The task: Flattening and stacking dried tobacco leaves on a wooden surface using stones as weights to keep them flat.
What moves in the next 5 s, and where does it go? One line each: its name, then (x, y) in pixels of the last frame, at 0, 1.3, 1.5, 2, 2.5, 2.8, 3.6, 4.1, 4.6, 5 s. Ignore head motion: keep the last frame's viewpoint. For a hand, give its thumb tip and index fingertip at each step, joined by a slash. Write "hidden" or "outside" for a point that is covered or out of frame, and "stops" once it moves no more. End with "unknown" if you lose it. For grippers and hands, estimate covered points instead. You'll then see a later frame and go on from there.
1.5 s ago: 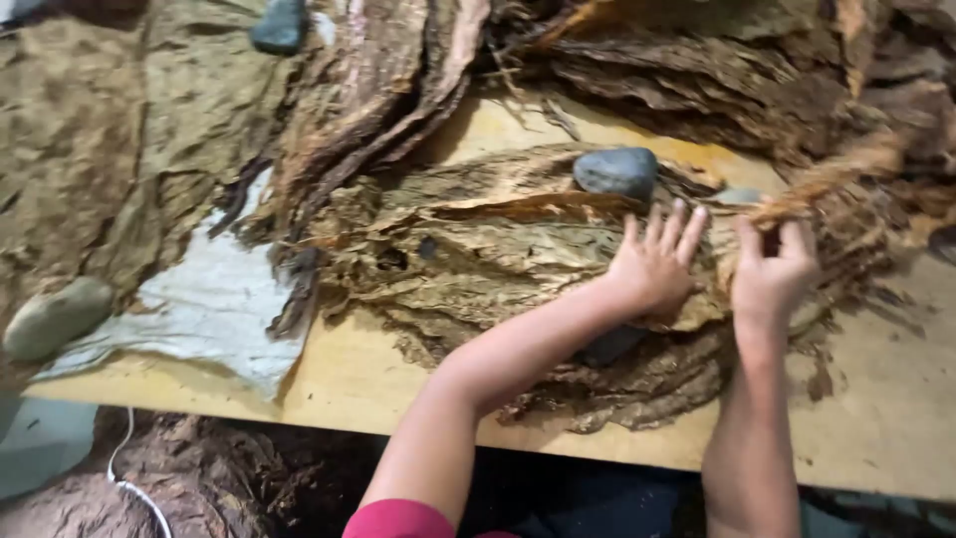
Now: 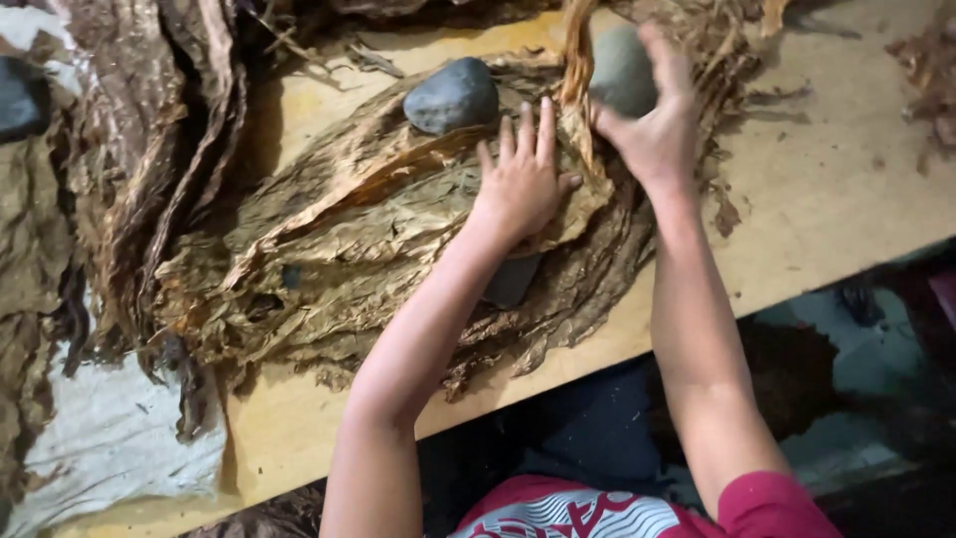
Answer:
round light grey stone: (621, 72) (604, 98) (613, 99) (615, 102) (607, 107) stops
tan dried tobacco leaf: (411, 217) (406, 223) (404, 212) (406, 205) (410, 204) (410, 205) (427, 207) (426, 213) (427, 213) (417, 217)
left hand: (585, 171)/(547, 101) (599, 197)/(593, 135) (586, 166)/(581, 133) (548, 117)/(558, 98) (561, 93)/(576, 95) (581, 75)/(579, 75) (608, 76)/(609, 73) (598, 74)/(592, 67) (589, 69)/(589, 68) (593, 70)/(598, 57)
right hand: (587, 95)/(642, 27) (600, 111)/(633, 54) (608, 97)/(647, 50) (598, 103)/(639, 55) (581, 145)/(627, 67) (583, 155)/(627, 66) (587, 160)/(636, 56) (592, 169)/(628, 71) (593, 157)/(637, 66) (583, 158)/(632, 64)

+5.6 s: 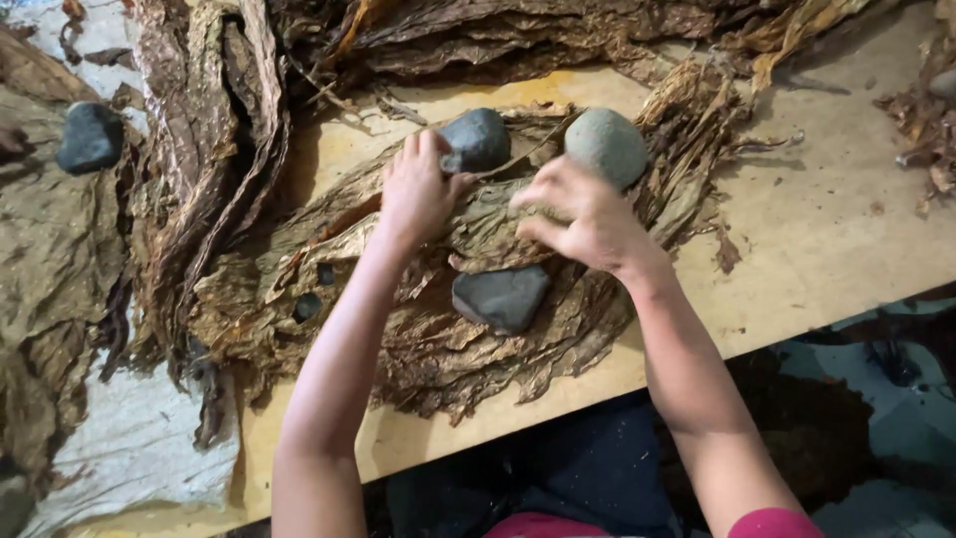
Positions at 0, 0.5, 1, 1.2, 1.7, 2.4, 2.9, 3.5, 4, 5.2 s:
tan dried tobacco leaf: (448, 232) (437, 232) (442, 206) (438, 222) (381, 237) (414, 251) (417, 241) (432, 241) (427, 255) (421, 256)
left hand: (474, 182)/(447, 155) (451, 183)/(449, 173) (440, 123)/(434, 134) (411, 122)/(401, 118) (471, 219)/(467, 208) (421, 314)/(449, 300) (455, 285)/(447, 264) (472, 268)/(464, 228) (476, 272)/(458, 224) (490, 349)/(511, 318)
right hand: (511, 237)/(515, 208) (540, 310)/(502, 239) (549, 240)/(515, 236) (530, 263)/(515, 235) (519, 230)/(527, 218) (549, 283)/(529, 270) (479, 296)/(462, 294) (484, 335)/(475, 342) (486, 337)/(471, 349) (580, 275)/(563, 273)

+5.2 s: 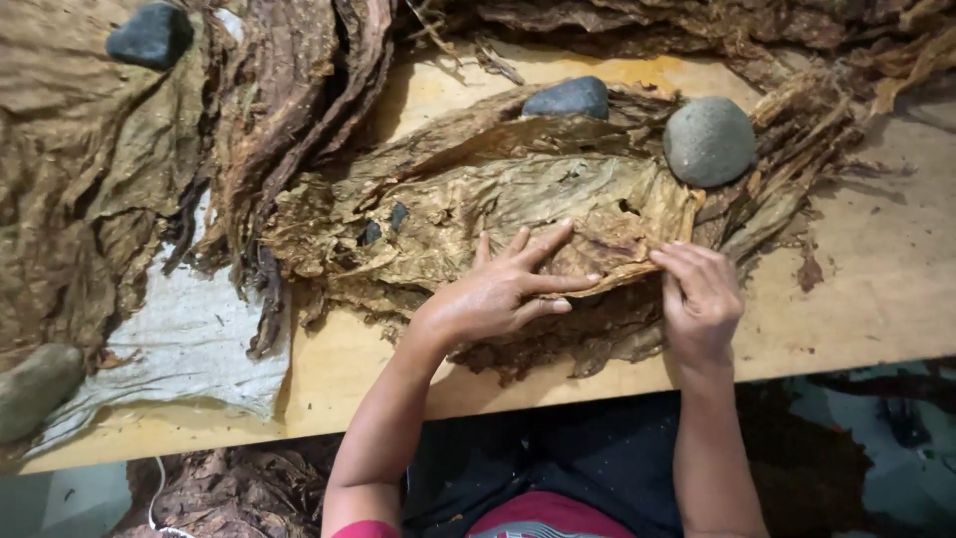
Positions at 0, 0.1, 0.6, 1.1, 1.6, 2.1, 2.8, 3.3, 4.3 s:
tan dried tobacco leaf: (511, 209) (513, 207) (518, 217) (523, 223) (521, 228) (511, 228) (513, 231) (517, 236) (495, 232)
left hand: (571, 314)/(595, 288) (573, 313)/(597, 287) (576, 305)/(578, 303) (550, 322)/(535, 320) (467, 279)/(451, 275) (410, 288)/(329, 267) (571, 280)/(556, 210) (567, 219)/(579, 191) (597, 267)/(634, 249)
right hand: (665, 261)/(651, 255) (663, 267)/(649, 263) (607, 284)/(614, 262) (584, 286)/(583, 286) (585, 304)/(585, 303) (619, 288)/(606, 281) (614, 295)/(605, 289) (633, 285)/(659, 273) (648, 298)/(676, 267)

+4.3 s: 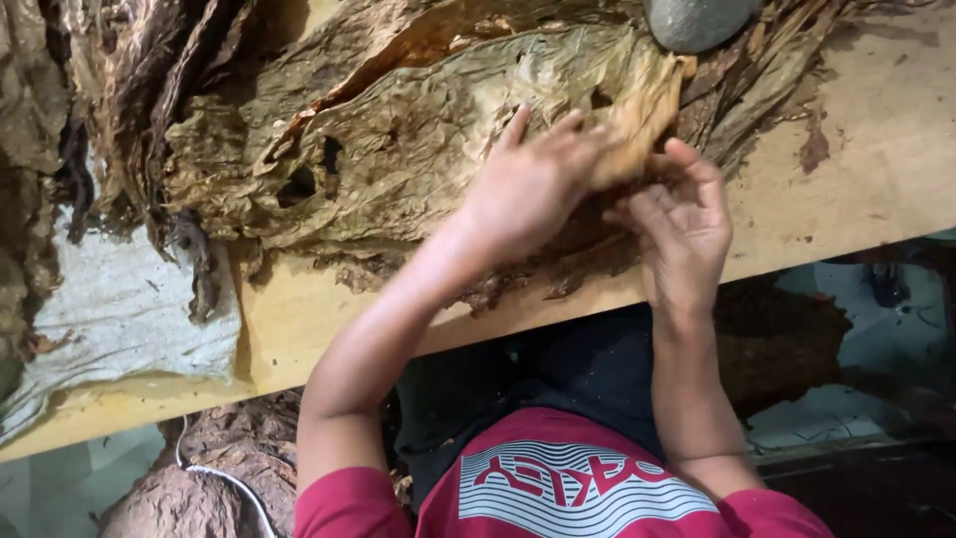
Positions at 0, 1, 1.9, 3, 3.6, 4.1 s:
dark angular stone: hidden (746, 134) (601, 160) stops
tan dried tobacco leaf: (448, 134) (453, 132) (421, 106) (473, 110) stops
left hand: (576, 165)/(619, 135) (589, 247)/(613, 182) (538, 162)/(533, 156) (546, 2)/outside outside outside
right hand: (637, 195)/(671, 152) (698, 181)/(821, 101) (594, 159)/(598, 70) outside outside outside

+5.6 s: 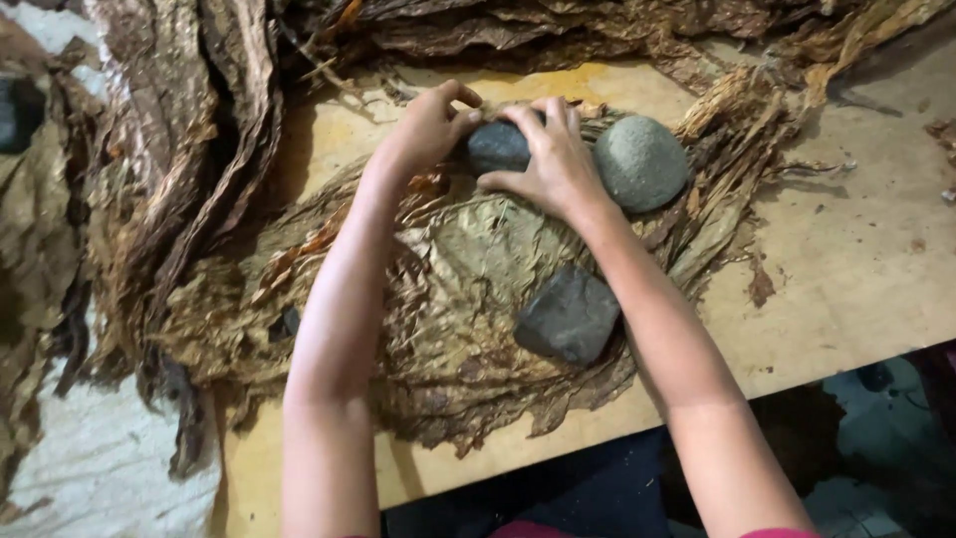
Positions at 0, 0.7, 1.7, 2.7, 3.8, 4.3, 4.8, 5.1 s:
tan dried tobacco leaf: (456, 262) (435, 248) (444, 239) (428, 252) (389, 274) (407, 264) (402, 273) (394, 264)
left hand: (480, 111)/(479, 109) (377, 152)/(377, 157) (359, 164)/(330, 156) (280, 234)/(254, 211) (298, 398)/(342, 397) (200, 296)/(231, 282) (212, 300)/(262, 282) (210, 322)/(232, 274)
right hand: (478, 187)/(501, 116) (409, 337)/(425, 233) (406, 344)/(412, 253) (390, 361)/(389, 352) (375, 300)/(367, 299) (338, 308)/(311, 307) (277, 260)/(254, 255) (263, 238)/(249, 227)

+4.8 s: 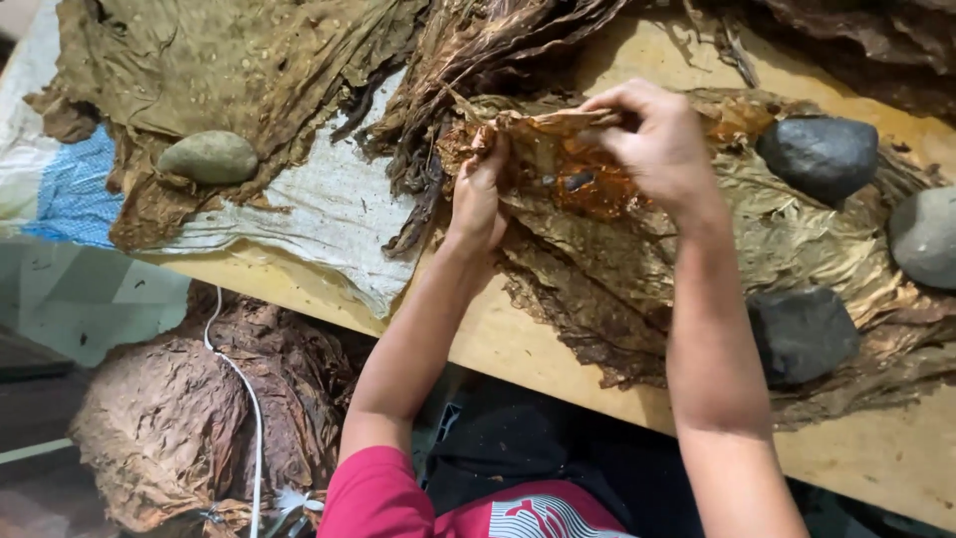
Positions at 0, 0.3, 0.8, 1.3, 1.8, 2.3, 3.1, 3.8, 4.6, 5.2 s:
small dark green-grey stone: (568, 184) (568, 184) (568, 184) (568, 184) (568, 184) (568, 184) (568, 184) (568, 184) (662, 87) (591, 202)
tan dried tobacco leaf: (680, 209) (700, 195) (696, 209) (661, 223) (660, 208) (673, 214) (662, 211) (710, 224) (677, 230) (660, 217)
left hand: (505, 136)/(523, 149) (522, 150)/(531, 124) (534, 176)/(527, 164) (505, 158)/(490, 155) (485, 149)/(475, 155) (511, 124)/(487, 141) (499, 134)/(504, 146) (624, 308)/(639, 301) (595, 205)/(604, 225) (490, 136)/(460, 123)
right hand: (589, 133)/(579, 117) (597, 107)/(596, 90) (522, 152)/(531, 142) (616, 150)/(608, 134) (593, 127)/(599, 112) (702, 97)/(701, 105) (595, 127)/(614, 101) (575, 190)/(561, 156) (618, 98)/(693, 50) (590, 229)/(587, 172)

